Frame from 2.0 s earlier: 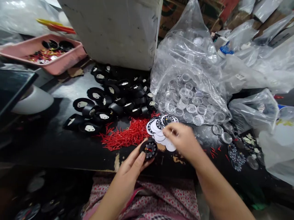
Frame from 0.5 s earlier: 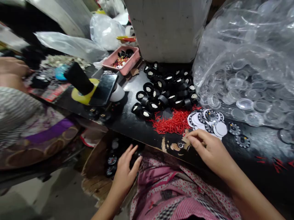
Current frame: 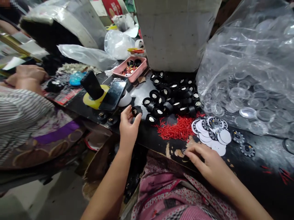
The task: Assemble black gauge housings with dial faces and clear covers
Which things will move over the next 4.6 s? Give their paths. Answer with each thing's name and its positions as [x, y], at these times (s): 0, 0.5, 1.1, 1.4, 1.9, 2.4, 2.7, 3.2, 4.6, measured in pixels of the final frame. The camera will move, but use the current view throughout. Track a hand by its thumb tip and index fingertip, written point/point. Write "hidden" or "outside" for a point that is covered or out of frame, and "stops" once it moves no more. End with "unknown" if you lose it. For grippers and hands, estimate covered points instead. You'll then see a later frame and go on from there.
black round gauge housing: [136, 112] [191, 153] [192, 151] [192, 151] [188, 145] [185, 144] [193, 147] [195, 151] [178, 141]
round printed dial face: [225, 136] [225, 136] [228, 135] [229, 136] [210, 146] [203, 149] [199, 149] [197, 151] [179, 141]
left hand: [143, 114]/[133, 104] [192, 152]/[192, 145] [189, 144]/[192, 144] [187, 143]/[194, 144] [180, 138]/[193, 138] [177, 140]/[184, 135] [194, 149]/[194, 139] [197, 153]/[196, 144] [180, 141]/[183, 138]
right hand: [188, 152]/[186, 156] [203, 149]/[202, 149] [225, 137]/[228, 127] [231, 135]/[230, 130] [220, 144]/[212, 142] [207, 147]/[205, 148] [202, 145]/[202, 146] [200, 148]/[204, 147] [192, 147]/[192, 147]

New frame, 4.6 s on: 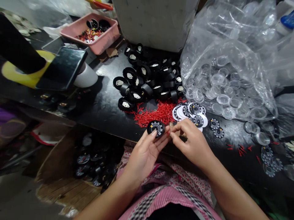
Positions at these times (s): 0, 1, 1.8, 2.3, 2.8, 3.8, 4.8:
black round gauge housing: [156, 129] [168, 131] [170, 131] [171, 129] [155, 136] [121, 151] hidden
black round gauge housing: [125, 105] [125, 105] [125, 105] [125, 105] [125, 105] [125, 105] [166, 131]
round printed dial face: [157, 129] [169, 130] [172, 130] [172, 129] hidden hidden hidden
left hand: [158, 129]/[162, 126] [169, 135]/[168, 127] [171, 136]/[171, 123] [169, 132]/[169, 121] unknown
right hand: [171, 134]/[171, 134] [175, 135]/[175, 140] [175, 135]/[173, 136] [194, 104]/[192, 103] [209, 101]/[211, 101] [173, 128]/[171, 134] [185, 127]/[185, 126]

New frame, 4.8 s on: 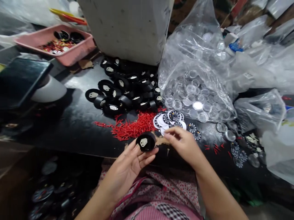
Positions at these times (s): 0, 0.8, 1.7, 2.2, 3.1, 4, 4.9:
black round gauge housing: [146, 142] [152, 149] [154, 144] [151, 155] [133, 141] [148, 140] [150, 144]
round printed dial face: hidden [174, 134] [157, 144] [153, 155] [133, 140] [150, 138] [151, 143]
left hand: [141, 143]/[146, 138] [143, 139]/[154, 138] [153, 146]/[155, 134] [154, 156]/[155, 146] [133, 141]/[136, 136] [150, 143]/[151, 134] [150, 147]/[152, 138]
right hand: [164, 136]/[164, 135] [176, 132]/[175, 131] [159, 139]/[162, 139] [159, 151]/[156, 147] [147, 135]/[147, 137] [154, 143]/[154, 148] [154, 148]/[157, 154]

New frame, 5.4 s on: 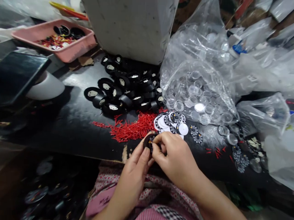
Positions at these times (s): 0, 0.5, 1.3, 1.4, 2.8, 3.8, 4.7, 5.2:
black round gauge housing: [151, 144] [153, 141] [162, 150] [162, 150] [146, 152] [146, 162] hidden hidden
black round gauge housing: [92, 94] [92, 94] [92, 94] [92, 94] [92, 94] [92, 94] [73, 96] [155, 143]
round printed dial face: [152, 143] [154, 141] hidden hidden [146, 152] hidden hidden hidden
round printed dial face: [183, 129] [183, 129] [183, 129] [183, 129] [183, 129] [183, 129] [186, 130] [168, 138]
clear round plastic cover: hidden [182, 106] hidden hidden [146, 150] hidden hidden hidden
left hand: [149, 146]/[152, 135] [149, 140]/[152, 134] [166, 153]/[166, 136] [166, 154]/[167, 136] [146, 152]/[151, 143] [144, 168]/[146, 150] [85, 100]/[74, 91] [143, 138]/[151, 132]
right hand: [157, 144]/[157, 149] [182, 106]/[180, 102] [164, 133]/[163, 144] [165, 132]/[165, 146] [148, 159]/[143, 140] [154, 141]/[154, 152] [181, 136]/[180, 132] [168, 143]/[164, 134]

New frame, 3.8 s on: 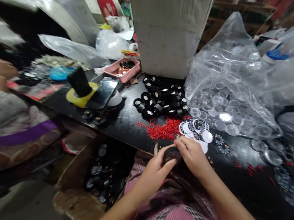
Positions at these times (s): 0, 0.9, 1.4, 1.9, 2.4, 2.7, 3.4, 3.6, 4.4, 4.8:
black round gauge housing: [138, 103] [130, 104] [179, 141] [174, 140] [181, 142] [181, 146] [177, 153] [165, 146] [163, 140] [172, 140]
round printed dial face: [208, 137] [208, 135] [190, 140] [190, 144] [192, 145] [184, 147] [169, 146] [165, 145] [163, 139] [172, 139]
left hand: [170, 160]/[171, 147] [135, 107]/[130, 101] [170, 136]/[176, 133] [169, 136]/[174, 133] [176, 141]/[181, 136] [180, 147]/[181, 138] [176, 156]/[178, 146] [166, 145]/[165, 140] [165, 140]/[167, 136] [172, 142]/[170, 133]
right hand: [179, 139]/[179, 149] [202, 141]/[201, 137] [191, 144]/[187, 136] [194, 141]/[194, 143] [197, 142]/[192, 139] [186, 143]/[187, 142] [178, 160]/[179, 145] [177, 140]/[175, 139] [178, 140]/[178, 139] [178, 143]/[177, 147]

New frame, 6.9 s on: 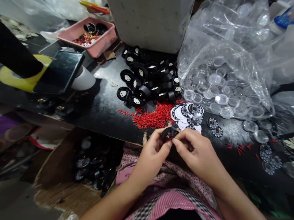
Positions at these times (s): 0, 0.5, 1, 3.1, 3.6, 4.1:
black round gauge housing: [170, 135] [170, 134] [166, 136] [170, 127] [168, 128] [165, 124]
round printed dial face: [171, 134] [169, 135] [166, 136] [171, 127] [169, 128] [166, 123]
clear round plastic cover: hidden hidden hidden [204, 93] [196, 93] [165, 121]
small red gauge needle: [171, 139] [175, 137] [177, 135] [171, 127] [168, 128] hidden
left hand: [172, 138]/[172, 131] [175, 140]/[176, 132] [164, 138]/[163, 128] [166, 130]/[168, 122] [163, 126]/[166, 120] [166, 121]/[170, 117]
right hand: [177, 140]/[177, 148] [175, 139]/[175, 138] [180, 135]/[179, 136] [176, 129]/[175, 133] [193, 95]/[193, 90] [174, 128]/[167, 120]

